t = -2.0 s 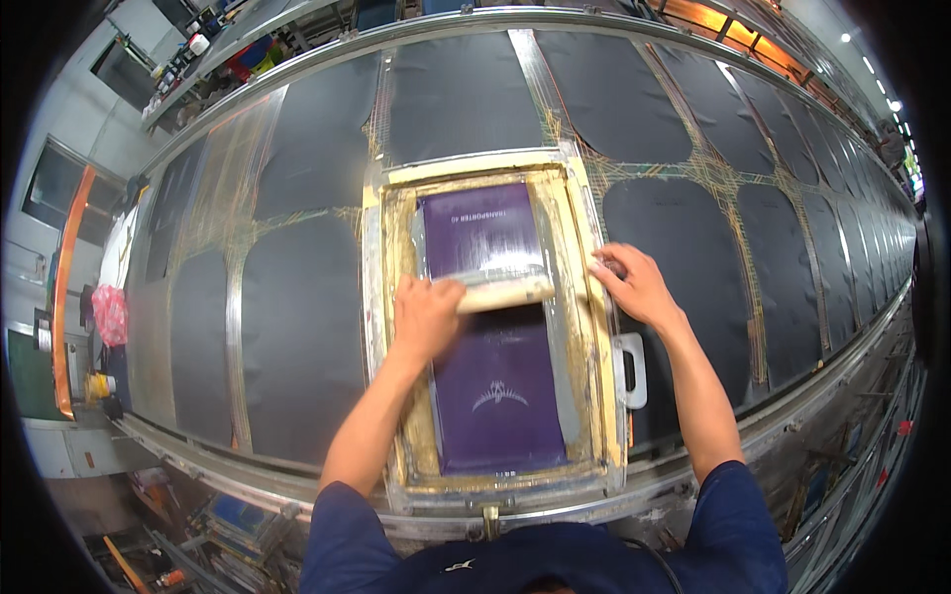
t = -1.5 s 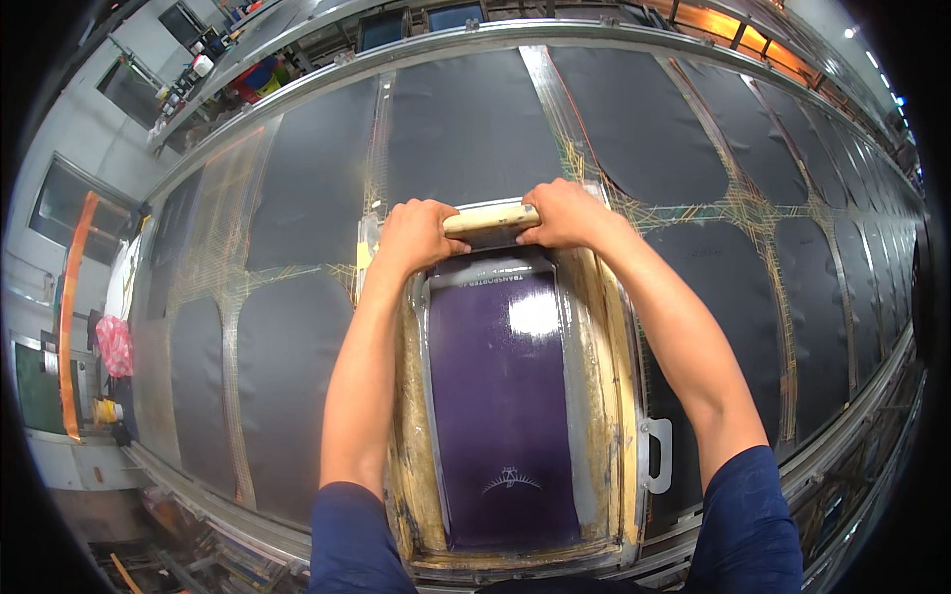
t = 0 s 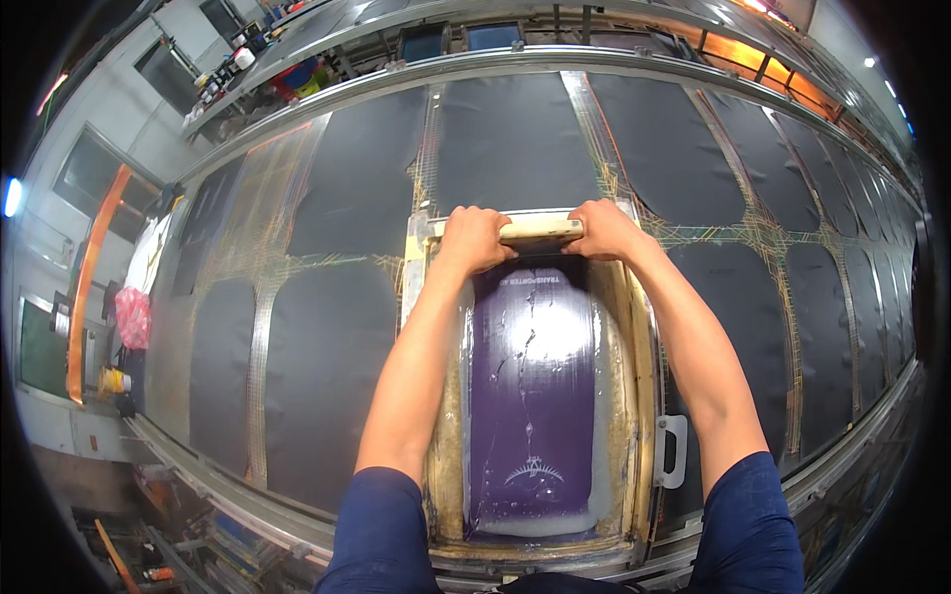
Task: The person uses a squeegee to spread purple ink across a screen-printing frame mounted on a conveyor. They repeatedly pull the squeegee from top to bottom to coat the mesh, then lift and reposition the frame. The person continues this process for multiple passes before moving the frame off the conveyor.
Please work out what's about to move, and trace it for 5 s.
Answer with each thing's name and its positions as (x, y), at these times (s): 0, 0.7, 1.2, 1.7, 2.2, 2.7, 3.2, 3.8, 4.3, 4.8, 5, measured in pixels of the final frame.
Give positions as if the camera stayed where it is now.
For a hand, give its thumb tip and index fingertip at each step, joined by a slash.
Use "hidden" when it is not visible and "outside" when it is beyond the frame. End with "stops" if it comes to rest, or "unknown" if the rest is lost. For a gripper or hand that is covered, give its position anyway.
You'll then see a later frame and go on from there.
screen-printing frame with purple mesh: (530, 386) (530, 386) (526, 371) (480, 363) (519, 369) (514, 378) stops
wooden-handled squeegee: (532, 233) (534, 520) (521, 525) (492, 504) (528, 520) (512, 306) (522, 236) (521, 487) (520, 242) (524, 305) (524, 428)
left hand: (511, 261)/(504, 237) (499, 524)/(508, 515) (486, 533)/(498, 522) (459, 510)/(469, 501) (488, 524)/(505, 514) (480, 315)/(489, 305) (501, 260)/(494, 237) (490, 489)/(499, 482) (498, 265)/(495, 244) (498, 321)/(497, 302) (491, 433)/(497, 426)
right hand: (568, 254)/(572, 238) (565, 536)/(574, 500) (669, 381)/(674, 384) (625, 380)/(627, 382) (641, 372)/(645, 375) (573, 313)/(578, 291) (544, 258)/(554, 240) (552, 487)/(555, 476) (545, 265)/(554, 247) (547, 321)/(555, 303) (556, 436)/(557, 421)

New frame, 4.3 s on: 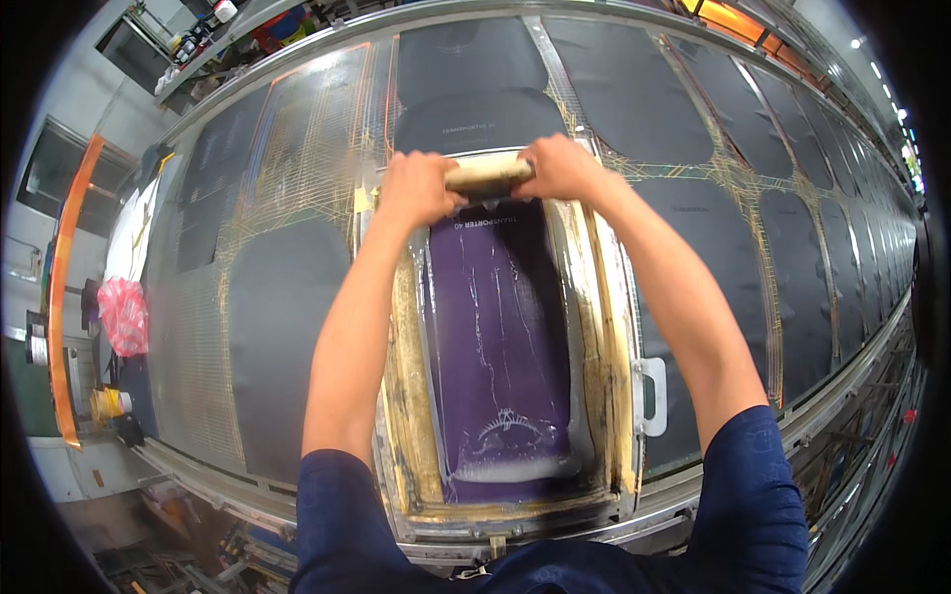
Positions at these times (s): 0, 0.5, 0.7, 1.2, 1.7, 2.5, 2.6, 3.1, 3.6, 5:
screen-printing frame with purple mesh: (499, 339) (499, 339) (499, 339) (508, 324) (381, 331) (310, 353) stops
wooden-handled squeegee: (486, 174) (500, 249) (519, 402) (527, 474) (408, 495) (297, 434) (291, 381) (286, 209) (296, 381) (297, 298)
left hand: (461, 204)/(455, 179) (470, 273)/(465, 249) (479, 413)/(484, 405) (479, 479)/(487, 470) (368, 496)/(374, 490) (270, 434)/(274, 426) (263, 383)/(269, 373) (269, 234)/(266, 213) (271, 388)/(270, 382) (277, 314)/(272, 300)
right hand: (520, 198)/(529, 177) (531, 266)/(538, 242) (559, 407)/(558, 389) (657, 326)/(663, 325) (544, 346)/(545, 355) (410, 365)/(426, 361) (378, 344)/(397, 332) (306, 220)/(318, 197) (332, 392)/(328, 379) (327, 308)/(333, 294)

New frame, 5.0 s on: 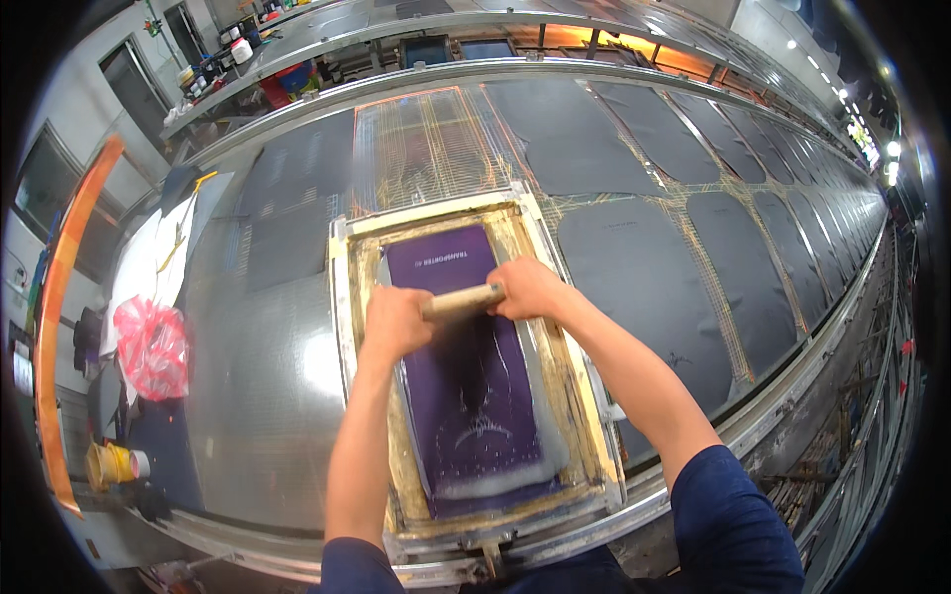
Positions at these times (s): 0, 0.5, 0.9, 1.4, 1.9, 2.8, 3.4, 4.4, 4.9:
screen-printing frame with purple mesh: (467, 359) (467, 359) (457, 343) (453, 349) (462, 361) (508, 328) (569, 310) (136, 543) (121, 526)
wooden-handled squeegee: (461, 303) (497, 484) (502, 501) (501, 485) (439, 234) (540, 498) (447, 477) outside (157, 585)
left hand: (434, 323)/(427, 309) (466, 494)/(471, 483) (465, 516)/(476, 504) (467, 511)/(481, 492) (417, 244)/(416, 233) (498, 518)/(495, 506) (439, 507)/(441, 466) outside (155, 588)/(159, 587)
right hand: (497, 309)/(501, 296) (531, 482)/(531, 456) (589, 325)/(591, 336) (602, 338)/(600, 346) (608, 350)/(608, 357) (623, 314)/(622, 313) (764, 309)/(753, 296) (115, 509)/(117, 506) (113, 491)/(115, 490)

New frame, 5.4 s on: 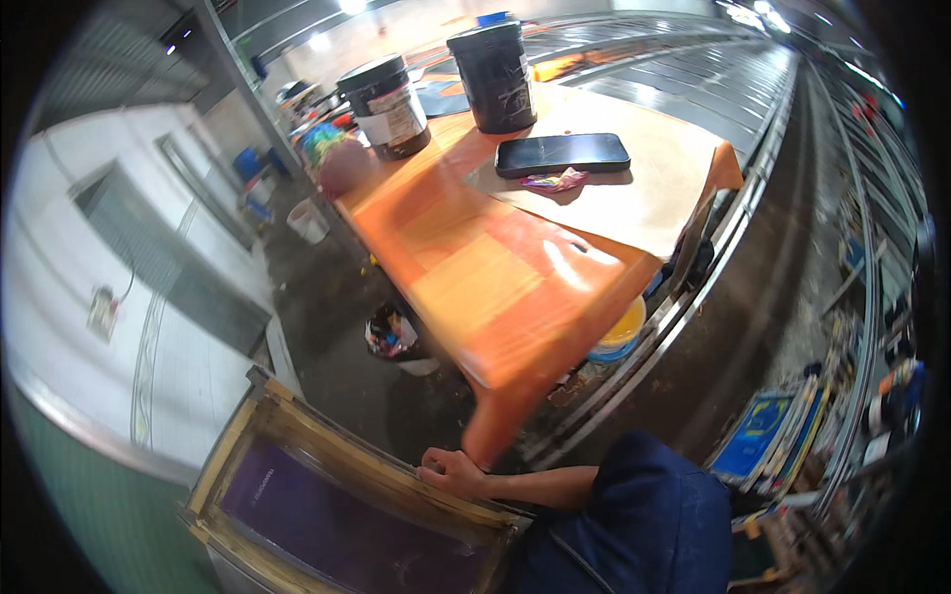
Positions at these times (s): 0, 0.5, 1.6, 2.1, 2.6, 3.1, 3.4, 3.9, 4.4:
screen-printing frame with purple mesh: (349, 523) (293, 382) (275, 238) (314, 182) (380, 119) (455, 97) (507, 85) (580, 85) (635, 79)
wooden-handled squeegee: hidden hidden (255, 311) (279, 240) (347, 140) (428, 110) (481, 90) (566, 80) (622, 65)
left hand: (351, 565)/(347, 560) (283, 435)/(287, 433) (252, 311)/(256, 313) (277, 250)/(276, 243) (339, 142)/(346, 143) (422, 110)/(426, 113) (475, 88)/(480, 94) (560, 74)/(568, 89) (616, 61)/(621, 72)
right hand: (415, 472)/(422, 468) (351, 364)/(362, 362) (303, 224)/(311, 223) (337, 187)/(340, 189) (404, 138)/(406, 142) (480, 103)/(485, 108) (527, 95)/(531, 100) (584, 91)/(583, 98) (636, 88)/(634, 93)

